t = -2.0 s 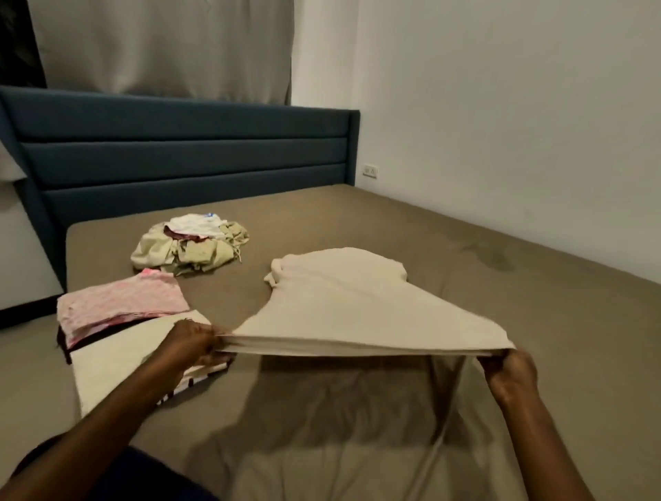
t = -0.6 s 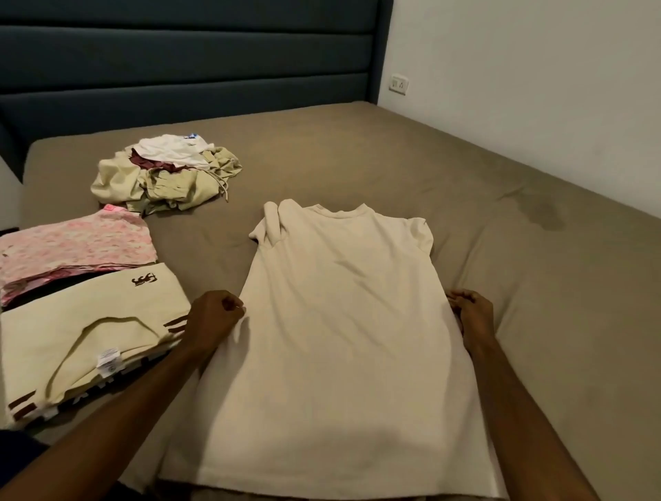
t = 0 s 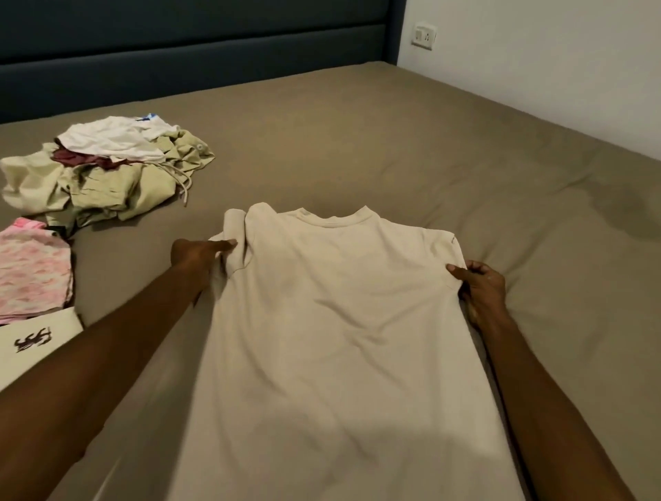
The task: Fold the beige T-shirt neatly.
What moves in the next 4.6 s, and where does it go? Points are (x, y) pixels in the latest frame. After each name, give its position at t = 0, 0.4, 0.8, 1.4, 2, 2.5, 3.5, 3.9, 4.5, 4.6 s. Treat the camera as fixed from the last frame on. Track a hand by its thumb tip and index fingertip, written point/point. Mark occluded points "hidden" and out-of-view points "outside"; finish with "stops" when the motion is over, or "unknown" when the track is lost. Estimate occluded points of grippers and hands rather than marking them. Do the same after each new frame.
beige T-shirt: (341, 356) (332, 344) (337, 339) (365, 324) (368, 322) (376, 318) (369, 320) (375, 316) (367, 321) (369, 317)
left hand: (238, 239)/(216, 251) (187, 244)/(176, 249) (322, 236)/(322, 216) (477, 236)/(471, 240) (488, 262)/(466, 261) (489, 235)/(488, 246) (509, 254)/(507, 262) (520, 255)/(517, 261) (519, 269)/(511, 261) (515, 260)/(508, 253)
right hand: (446, 270)/(459, 266) (471, 270)/(484, 274) (470, 264)/(480, 253) (503, 254)/(505, 251) (493, 270)/(508, 256) (505, 252)/(497, 252) (503, 290)/(514, 284) (504, 282)/(499, 281) (512, 303)/(528, 301) (531, 288)/(545, 280)

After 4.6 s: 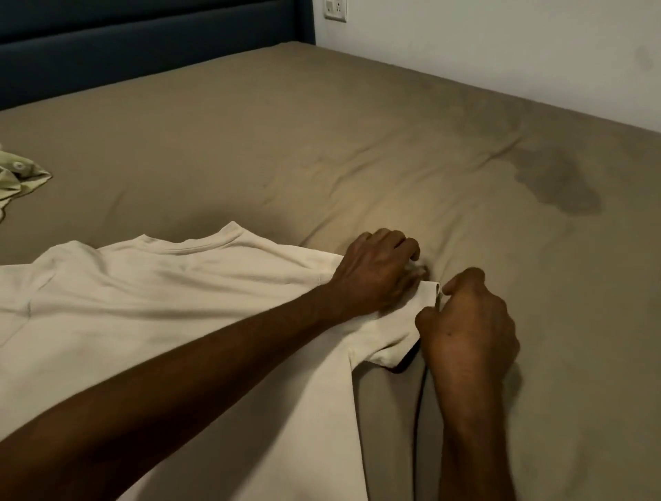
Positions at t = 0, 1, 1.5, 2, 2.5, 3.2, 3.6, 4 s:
beige T-shirt: (201, 393) (204, 379) (202, 389) (186, 411) (132, 407) (122, 371) (150, 366) (148, 364)
left hand: (418, 267)/(409, 258) (258, 220)/(247, 222) (264, 212)/(245, 217) (34, 325)/(42, 298) outside outside outside outside
right hand: (435, 310)/(452, 295) (314, 300)/(354, 258) (313, 298)/(355, 262) (317, 304)/(361, 270) (125, 263)/(130, 250) (136, 240)/(149, 238) (147, 237)/(168, 237) (150, 237)/(175, 237)

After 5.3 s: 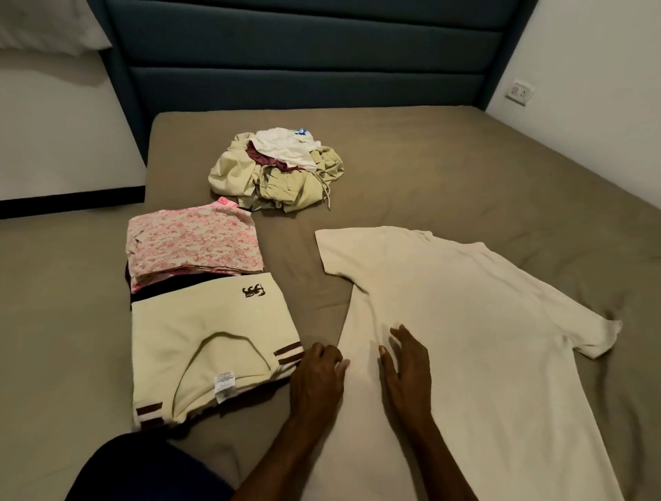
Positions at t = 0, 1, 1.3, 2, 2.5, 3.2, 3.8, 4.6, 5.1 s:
beige T-shirt: (460, 362) (454, 407) (454, 409) (451, 420) (448, 428) (435, 415) (444, 423) (462, 438) (473, 416)
left hand: (347, 365)/(339, 368) (329, 376)/(318, 383) (348, 412)/(324, 404) (323, 468)/(308, 446) (294, 486)/(292, 483) outside outside outside (313, 458)/(302, 450)
right hand: (385, 348)/(396, 329) (353, 412)/(362, 373) (350, 415)/(362, 373) (330, 425)/(353, 380) (323, 431)/(351, 388) (321, 487)/(369, 430) outside outside (348, 333)/(357, 311)

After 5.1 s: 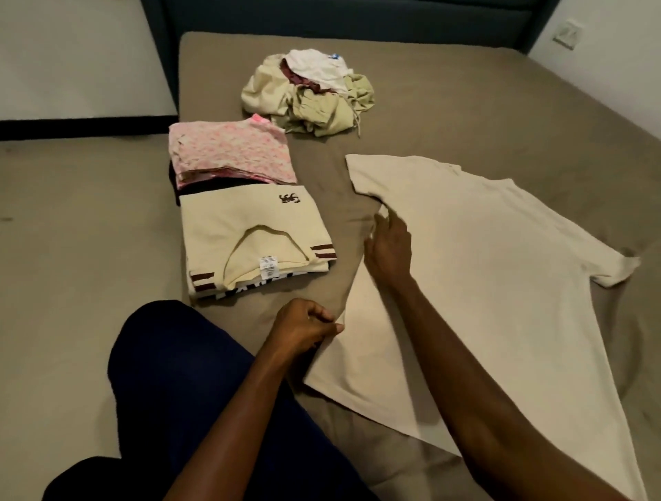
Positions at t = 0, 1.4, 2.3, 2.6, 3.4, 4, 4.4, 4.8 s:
beige T-shirt: (485, 305) (503, 305) (525, 319) (523, 328) (522, 336) (515, 335) (524, 337) (494, 314)
left hand: (343, 327)/(332, 323) (447, 398)/(450, 345) (432, 369)/(405, 361) (419, 413)/(403, 403) (404, 419)/(401, 416) (384, 425)/(389, 421) (415, 393)/(410, 389) (466, 303)/(449, 271)
right hand: (373, 242)/(382, 224) (479, 223)/(484, 220) (501, 278)/(506, 268) (476, 342)/(481, 345) (504, 367)/(502, 355) (479, 409)/(493, 397) (496, 387)/(505, 383) (502, 261)/(509, 252)

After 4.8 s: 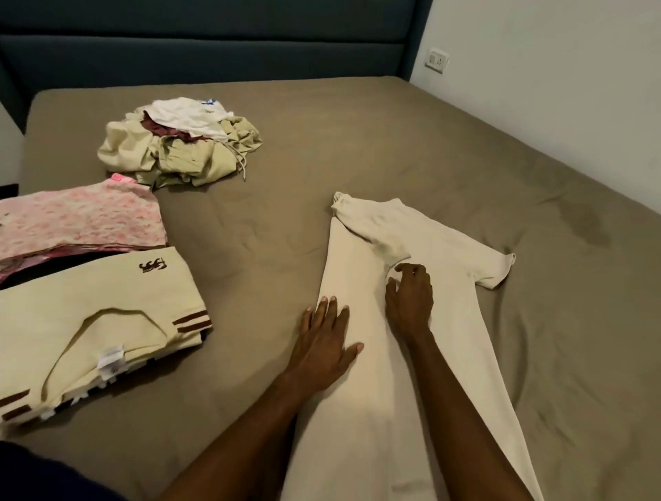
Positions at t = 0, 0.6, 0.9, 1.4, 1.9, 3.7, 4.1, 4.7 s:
beige T-shirt: (398, 341) (396, 280) (395, 270) (395, 275) (396, 292) (407, 365) (404, 355) (387, 348)
left hand: (359, 341)/(343, 307) (345, 234)/(341, 218) (353, 216)/(349, 203) (349, 219)/(343, 202) (354, 251)/(344, 231) (482, 421)/(461, 448) (485, 420)/(460, 448) (418, 445)/(413, 441)
right hand: (394, 284)/(400, 274) (393, 235)/(399, 236) (413, 242)/(418, 226) (420, 241)/(425, 235) (418, 248)/(423, 237) (525, 349)/(515, 337) unknown

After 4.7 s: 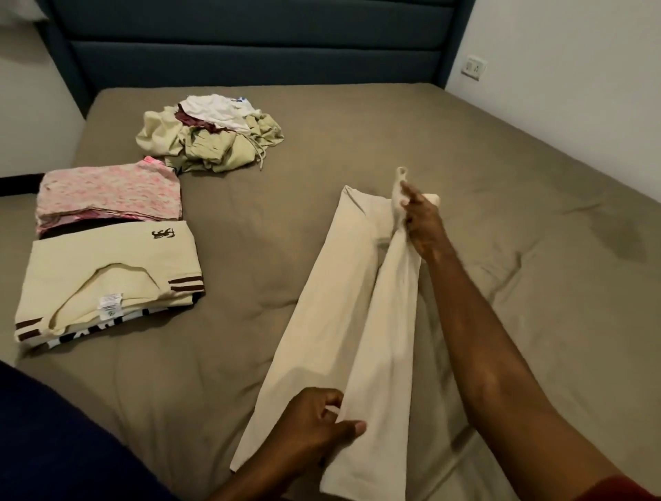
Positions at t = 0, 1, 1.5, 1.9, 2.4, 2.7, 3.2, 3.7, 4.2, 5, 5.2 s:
beige T-shirt: (356, 331) (331, 341) (347, 337) (358, 294) (366, 270) (367, 268) (364, 269) (364, 275) (352, 311) (338, 325) (337, 330)
left hand: (365, 423)/(362, 420) (321, 496)/(298, 469) (327, 360)/(323, 358) (363, 236)/(351, 225) (367, 245)/(356, 248) (364, 234)/(354, 245) (346, 219)/(335, 226) (339, 213)/(329, 209) (357, 403)/(370, 360) (324, 495)/(341, 405) (305, 460)/(319, 423)
right hand: (399, 209)/(393, 194) (345, 468)/(375, 416) (402, 291)/(399, 284) (393, 248)/(393, 240) (391, 247)/(396, 236) (395, 248)/(394, 246) (389, 252)/(394, 247) (391, 254)/(385, 245) (399, 250)/(423, 236) (378, 479)/(400, 449) outside/(403, 473)

